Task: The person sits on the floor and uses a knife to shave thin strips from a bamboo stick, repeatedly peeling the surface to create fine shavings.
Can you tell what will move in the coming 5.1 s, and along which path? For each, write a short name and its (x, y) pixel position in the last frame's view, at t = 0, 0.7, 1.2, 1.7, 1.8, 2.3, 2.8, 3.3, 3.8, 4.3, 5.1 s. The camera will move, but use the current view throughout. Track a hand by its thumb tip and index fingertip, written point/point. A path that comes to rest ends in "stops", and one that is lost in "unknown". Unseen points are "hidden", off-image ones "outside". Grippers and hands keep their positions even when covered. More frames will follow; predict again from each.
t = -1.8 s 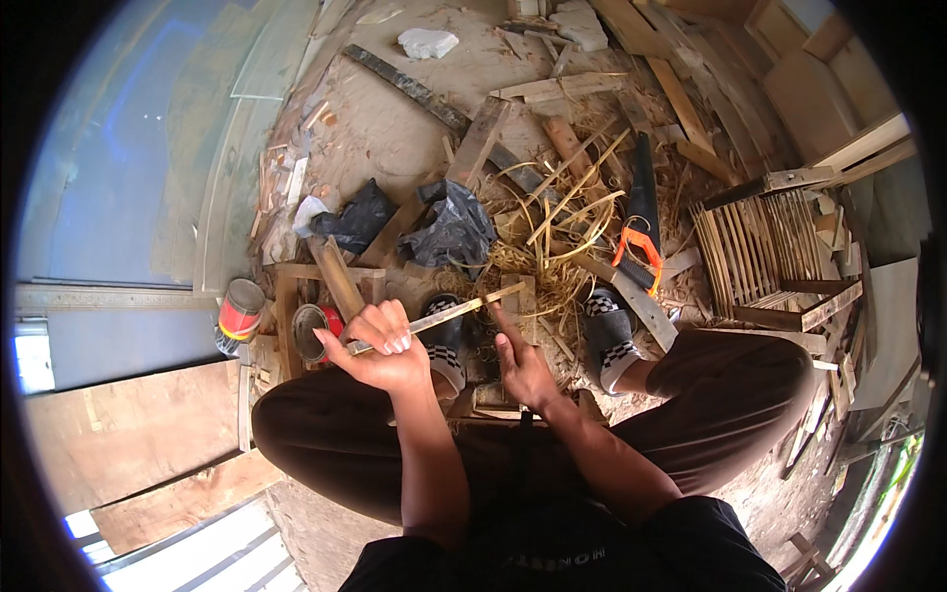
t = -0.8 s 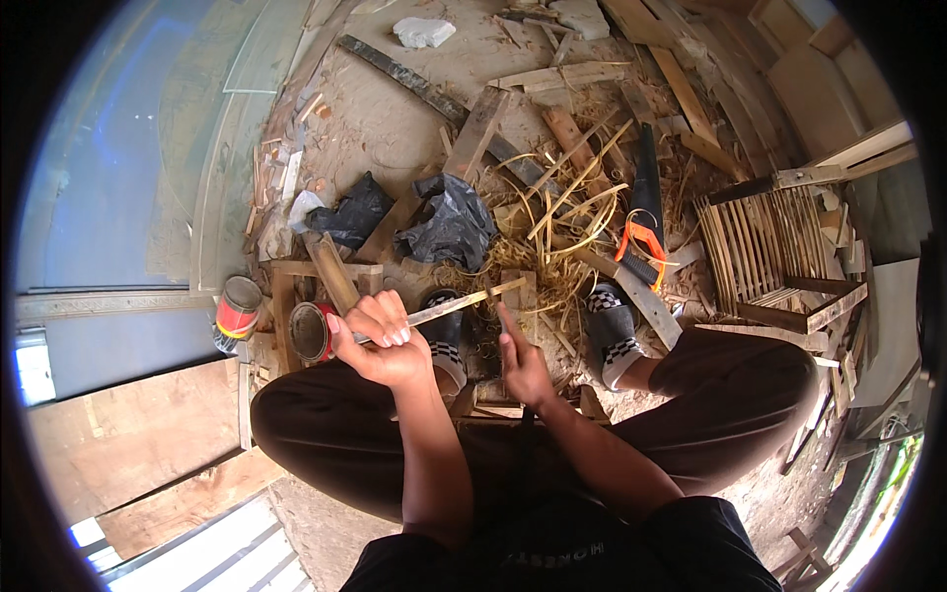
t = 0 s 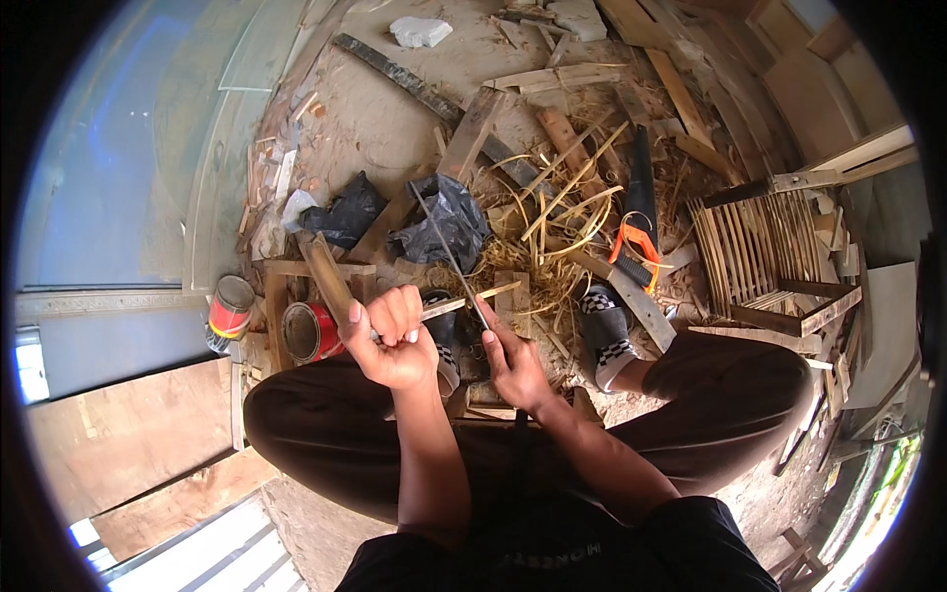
bamboo stick: (431, 312) (433, 307) (436, 306) (436, 306) (434, 307) (421, 305) (453, 308) (437, 302) (434, 311) (436, 321) (441, 319)
long-bladed knife: (454, 263) (515, 310) (522, 311) (530, 310) (520, 313) (512, 312) (518, 312) (496, 279) (451, 253) (446, 253) (456, 251)
left hand: (345, 308)/(385, 347) (345, 301)/(379, 340) (351, 295)/(383, 335) (347, 295)/(381, 333) (347, 296)/(383, 335) (308, 314)/(368, 327) (355, 333)/(422, 329) (339, 335)/(407, 322) (328, 351)/(398, 335) (344, 360)/(414, 341) (347, 360)/(415, 340)
right hand: (491, 334)/(489, 298) (515, 330)/(518, 303) (525, 331)/(529, 308) (533, 334)/(536, 316) (522, 330)/(523, 312) (511, 327)/(511, 311) (520, 319)/(519, 333) (508, 313)/(503, 327) (486, 317)/(489, 328) stops

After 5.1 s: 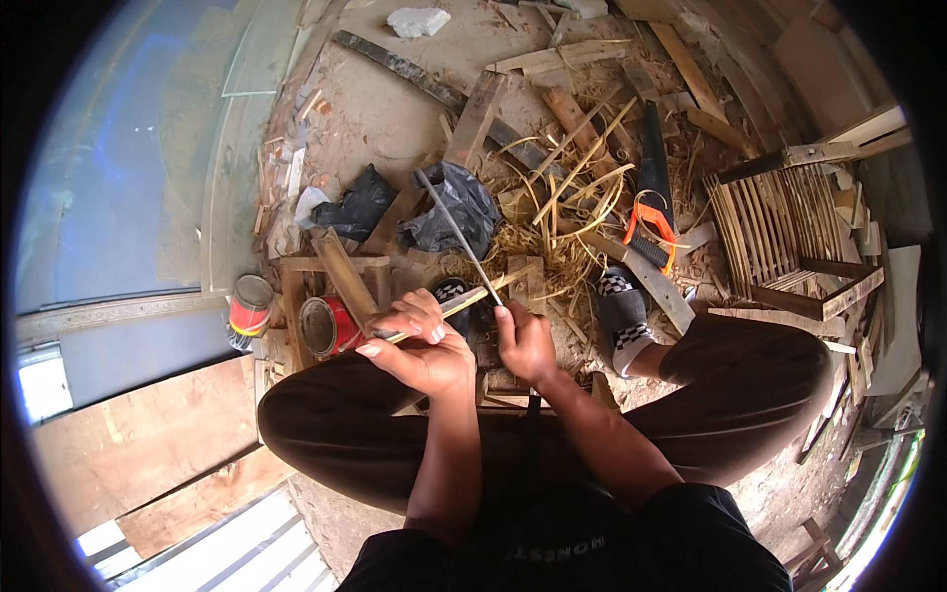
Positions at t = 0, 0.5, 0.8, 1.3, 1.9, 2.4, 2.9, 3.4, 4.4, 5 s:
bamboo stick: (438, 312) (437, 310) (444, 309) (450, 314) (456, 310) (475, 311) (431, 312) stops
long-bladed knife: (462, 241) (463, 241) (472, 247) (478, 241) (456, 250) (485, 248) (458, 263) (428, 266) (506, 290) (517, 299)
left hand: (346, 357)/(413, 334) (347, 350)/(413, 331) (358, 354)/(423, 333) (374, 357)/(435, 336) (375, 352)/(438, 329) (422, 364)/(477, 333) (335, 348)/(416, 322) (335, 343)/(410, 327) stops
right hand: (495, 314)/(501, 320) (503, 308)/(509, 316) (497, 312)/(502, 319) (509, 304)/(513, 308) (503, 323)/(508, 325) (512, 316)/(515, 325) (496, 328)/(503, 340) (487, 342)/(499, 348) (513, 318)/(517, 328) (517, 320)/(522, 333)

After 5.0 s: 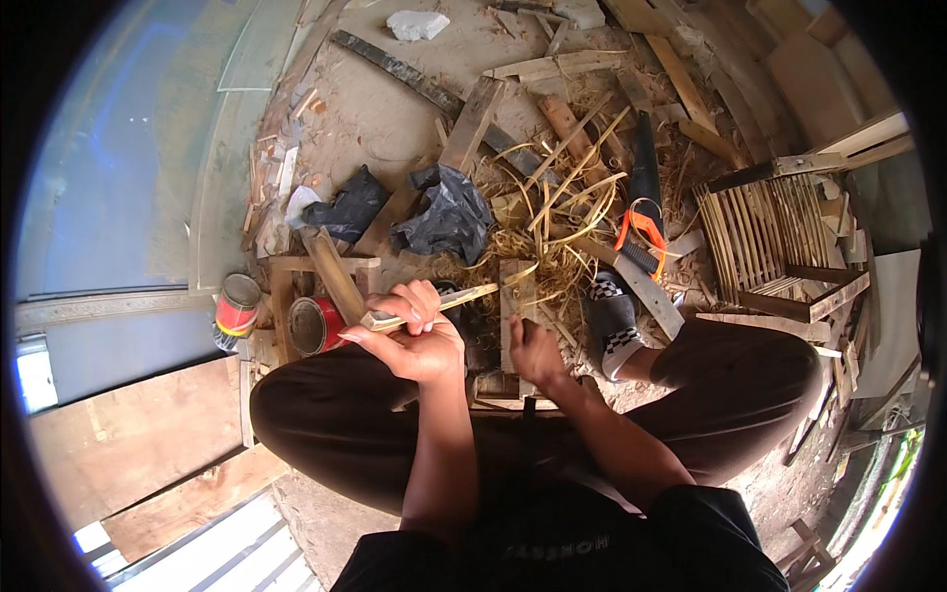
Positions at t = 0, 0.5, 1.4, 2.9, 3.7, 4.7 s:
bamboo stick: (434, 306) (433, 303) (424, 308) (414, 310) (421, 304) (424, 301)
long-bladed knife: (511, 300) (514, 300) (520, 304) (503, 302) (447, 250) (448, 258)
left hand: (335, 340)/(412, 325) (327, 335)/(402, 321) (306, 343)/(378, 333) (292, 353)/(356, 335) (300, 349)/(369, 329) (309, 349)/(379, 325)
right hand: (511, 322)/(515, 334) (517, 326)/(521, 341) (529, 332)/(535, 348) (507, 310)/(508, 327) (487, 307)/(489, 316) (492, 312)/(496, 324)

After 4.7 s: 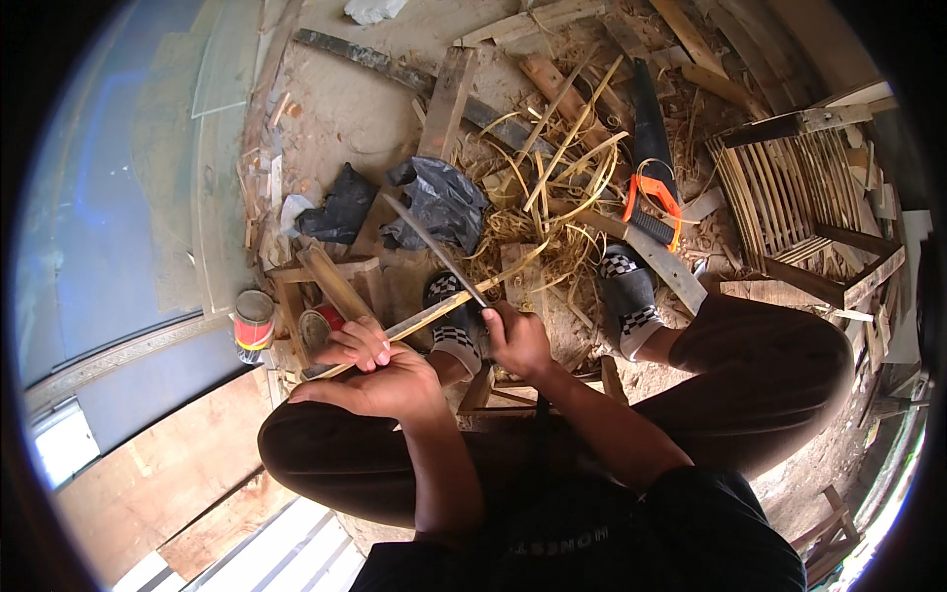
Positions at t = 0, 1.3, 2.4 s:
bamboo stick: (395, 332) (412, 333) (344, 238)
long-bladed knife: (438, 253) (451, 250) (526, 271)
left hand: (289, 400)/(351, 366) (306, 404)/(380, 369) (301, 245)/(376, 237)
right hand: (492, 306)/(499, 316) (503, 304)/(507, 309) (540, 296)/(549, 317)

